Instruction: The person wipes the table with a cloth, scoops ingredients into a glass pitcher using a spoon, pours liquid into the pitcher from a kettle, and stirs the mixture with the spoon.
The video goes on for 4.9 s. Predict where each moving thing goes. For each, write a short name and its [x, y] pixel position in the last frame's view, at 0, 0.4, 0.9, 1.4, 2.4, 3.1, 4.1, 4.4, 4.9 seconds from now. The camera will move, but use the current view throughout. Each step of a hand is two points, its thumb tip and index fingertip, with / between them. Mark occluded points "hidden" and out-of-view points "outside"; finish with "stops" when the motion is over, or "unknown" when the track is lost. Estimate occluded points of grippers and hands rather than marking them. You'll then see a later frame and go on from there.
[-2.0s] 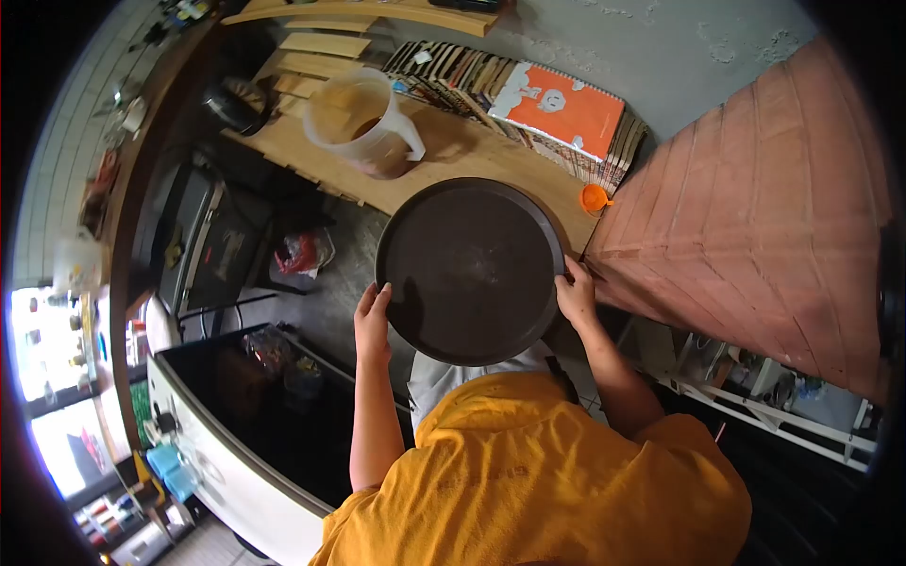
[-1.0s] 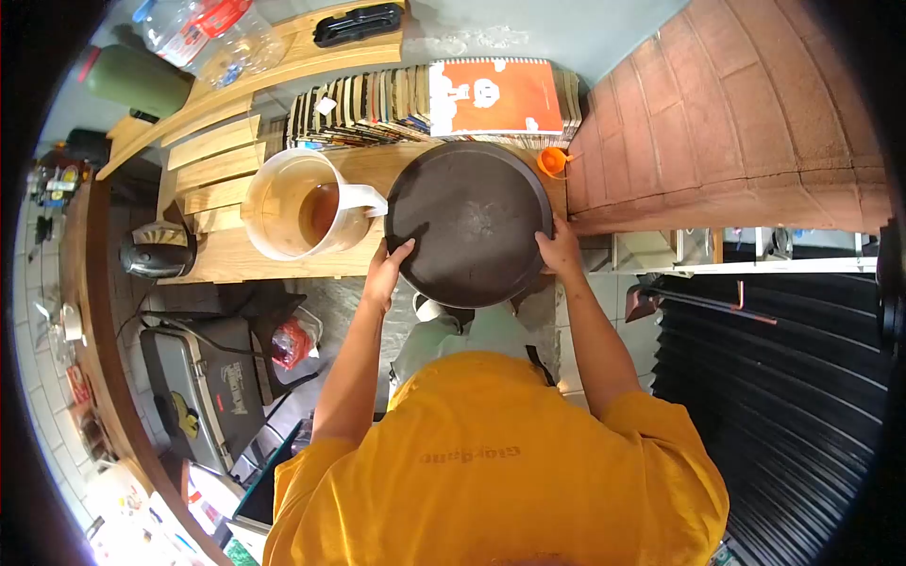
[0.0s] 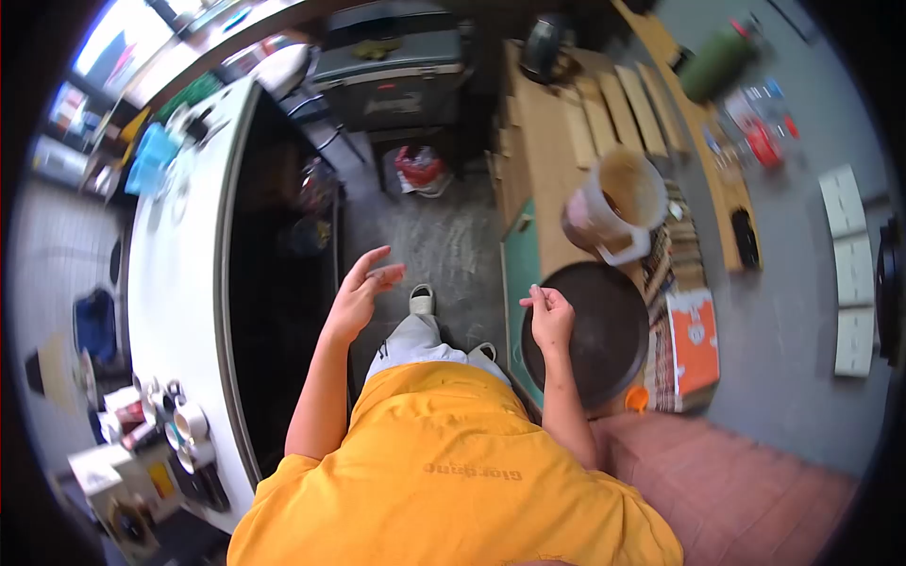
clear glass pitcher: [170, 187] [170, 187] [170, 187] [170, 187] [173, 180] [162, 219] [175, 176] [207, 157] [183, 213]
olive green cloth: [375, 50] [375, 50] [375, 50] [375, 50] [375, 50] hidden [373, 50] [378, 55] [250, 109]
left hand: [380, 271]/[389, 249] [241, 295]/[233, 255] [161, 255]/[159, 238] [172, 177]/[174, 176] [176, 175]/[185, 174] [161, 225]/[171, 221] [171, 178]/[184, 178] [202, 160]/[217, 156] [181, 212]/[198, 206]
right hand: [533, 287]/[530, 295] [399, 220]/[400, 218] [246, 170]/[248, 170] [217, 104]/[217, 104] [193, 93]/[194, 95] [158, 118]/[161, 117] [351, 49]/[365, 38] [361, 59]/[369, 45] [240, 97]/[237, 94]

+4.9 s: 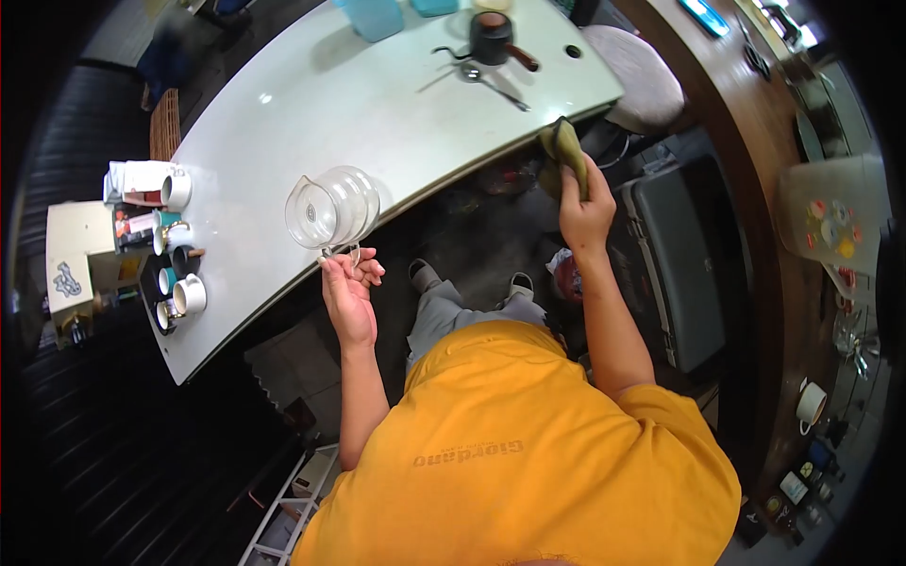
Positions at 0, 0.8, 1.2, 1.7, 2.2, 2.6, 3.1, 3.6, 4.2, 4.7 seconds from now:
clear glass pitcher: [333, 209] [209, 213] [204, 194] [188, 269] [185, 279] [189, 274] [178, 339] [177, 281] [182, 316] [177, 283]
olive green cloth: [562, 156] [368, 91] [430, 111] [310, 186] [305, 153] [388, 101] [244, 269] [306, 127] [230, 167] [289, 64]
left hand: [320, 262]/[350, 271] [209, 255]/[231, 261] [202, 235]/[225, 239] [196, 306]/[216, 305] [197, 312]/[216, 311] [201, 309]/[218, 309] [196, 366]/[213, 359] [190, 315]/[209, 315] [201, 346]/[219, 343] [191, 318]/[210, 318]
right hand: [572, 168]/[578, 150] [344, 107]/[349, 86] [412, 131]/[410, 104] [292, 214]/[287, 184] [299, 180]/[288, 155] [364, 119]/[372, 93] [248, 286]/[230, 281] [301, 149]/[294, 128] [231, 185]/[222, 173] [278, 81]/[281, 63]

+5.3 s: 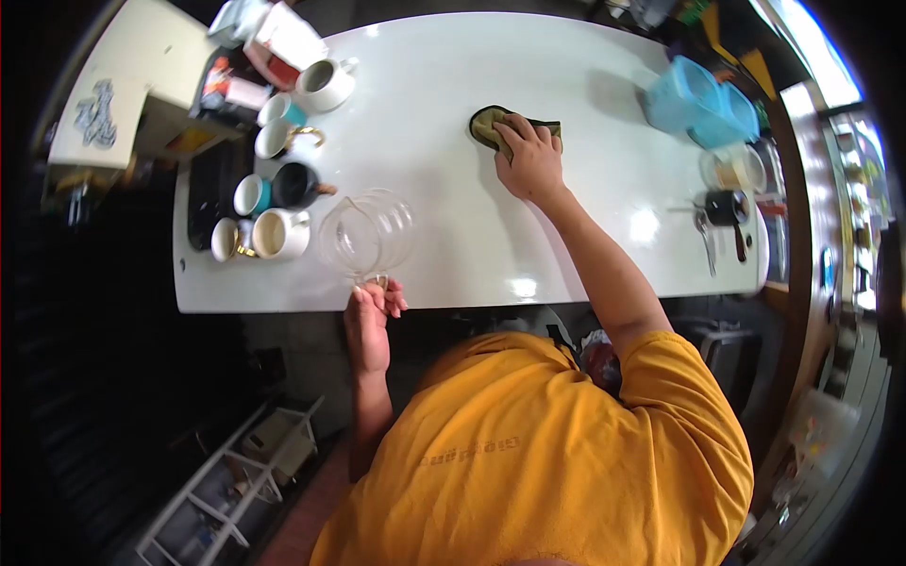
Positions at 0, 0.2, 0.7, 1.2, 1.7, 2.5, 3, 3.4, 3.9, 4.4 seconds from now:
clear glass pitcher: [365, 235] [406, 193] [476, 184] [511, 184] [677, 233] [696, 219] [682, 197] stops
olive green cloth: [507, 130] [618, 153] [676, 210] [631, 237] [742, 364] [740, 386] [740, 386] hidden hidden hidden
left hand: [355, 291]/[381, 305] [382, 245]/[406, 266] [441, 229]/[452, 256] [476, 225]/[489, 253] [656, 255]/[654, 277] [687, 237]/[680, 260] [670, 211]/[667, 234] [668, 208]/[667, 229] [675, 214]/[673, 235] [670, 222]/[669, 244]
right hand: [504, 153]/[500, 127] [605, 171]/[613, 147] [659, 207]/[676, 197] [620, 261]/[632, 232] [735, 369]/[748, 365] [754, 306]/[750, 305] [764, 253]/[760, 252] [762, 151]/[765, 146] [747, 115]/[742, 120] [763, 128]/[761, 122]

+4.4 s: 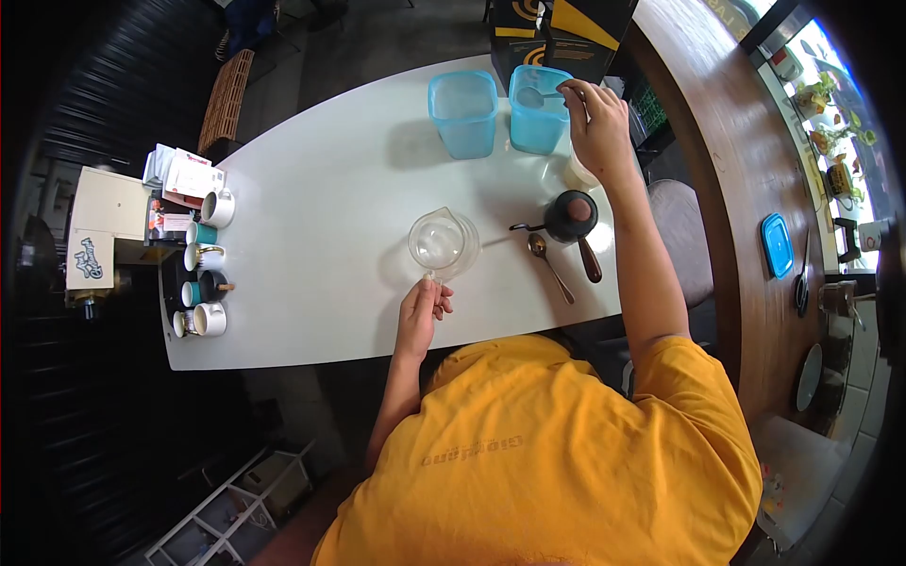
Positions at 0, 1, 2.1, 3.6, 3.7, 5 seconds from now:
long metal spoon with dark handle tip: [558, 95] [644, 166] [625, 162] [638, 166] [640, 167] [614, 116]
left hand: [424, 279]/[439, 299] [425, 263]/[439, 285] stops
right hand: [567, 94]/[566, 87] [690, 169]/[680, 164] [655, 155]/[650, 155] [681, 171]/[669, 169] [685, 172]/[672, 172] [672, 143]/[659, 133]

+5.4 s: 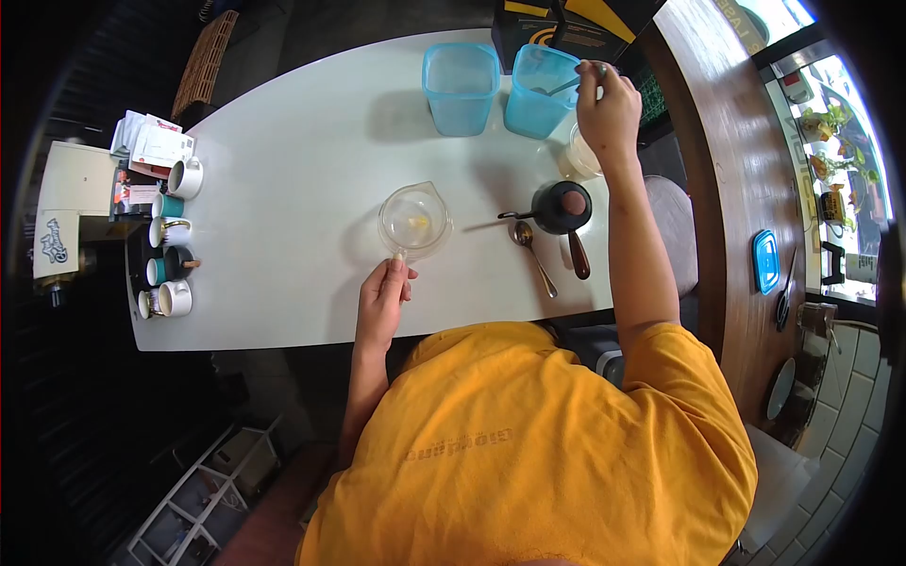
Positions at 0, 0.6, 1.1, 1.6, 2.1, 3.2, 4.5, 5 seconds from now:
clear glass pitcher: [415, 219] [406, 225] [419, 222] [426, 202] [429, 214] [413, 224] [424, 221] [420, 214]
long metal spoon with dark handle tip: [565, 86] [577, 90] [609, 86] [543, 162] [619, 101] [576, 90] [620, 85] [523, 193]
left hand: [397, 259]/[413, 278] [389, 266]/[405, 285] [393, 259]/[407, 286] [403, 235]/[419, 262] [411, 251]/[423, 275] [395, 260]/[412, 280] [400, 254]/[412, 282] [401, 247]/[413, 275]
right hand: [583, 69]/[582, 71] [616, 72]/[608, 83] [664, 88]/[646, 89] [624, 182]/[603, 173] [674, 123]/[662, 113] [610, 71]/[601, 81] [675, 89]/[658, 89] [602, 201]/[586, 193]

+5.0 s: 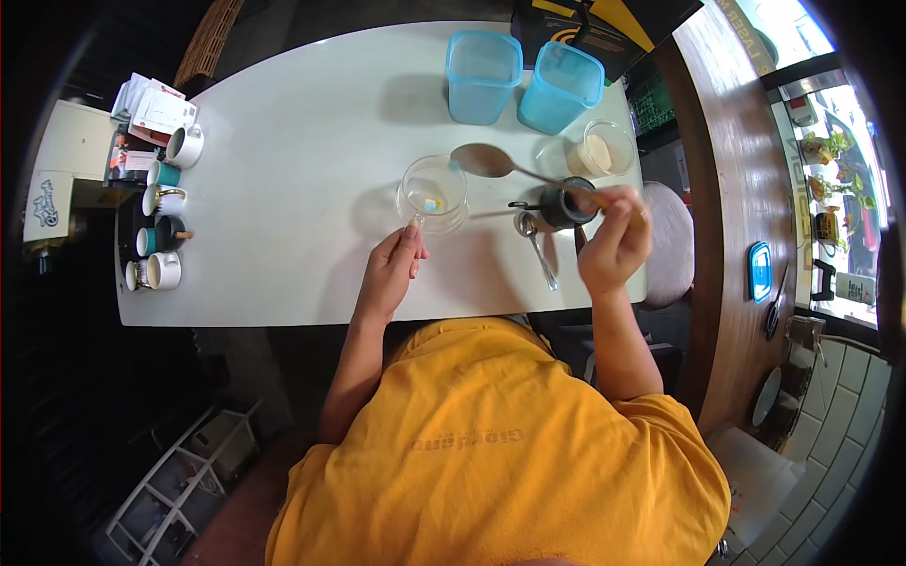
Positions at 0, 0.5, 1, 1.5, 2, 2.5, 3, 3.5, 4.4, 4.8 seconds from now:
clear glass pitcher: [433, 194] [433, 213] [435, 226] [455, 222] [462, 219] [454, 224] [464, 227] [462, 227] [466, 221] [466, 220]
long metal spoon with dark handle tip: [545, 180] [627, 98] [581, 96] [592, 100] stops
black gooseneck kettle with wooden handle: [569, 204] [569, 204] [569, 204] [569, 204] [569, 202] [571, 200] [576, 193] [563, 188] [556, 184] [555, 185]
left hand: [412, 225]/[421, 255] [407, 249]/[416, 273] [408, 259]/[416, 279] [423, 246]/[427, 267] [425, 237]/[426, 265] [424, 245]/[424, 271] [433, 248]/[433, 272] [434, 249]/[437, 271] [439, 247]/[447, 269] [440, 248]/[448, 269]
right hand: [621, 194]/[605, 185] [673, 105]/[662, 105] [599, 83]/[598, 89] [605, 196]/[621, 195] [587, 231]/[584, 240] [583, 230]/[568, 244] [589, 231]/[575, 241] [578, 230]/[570, 236] stops

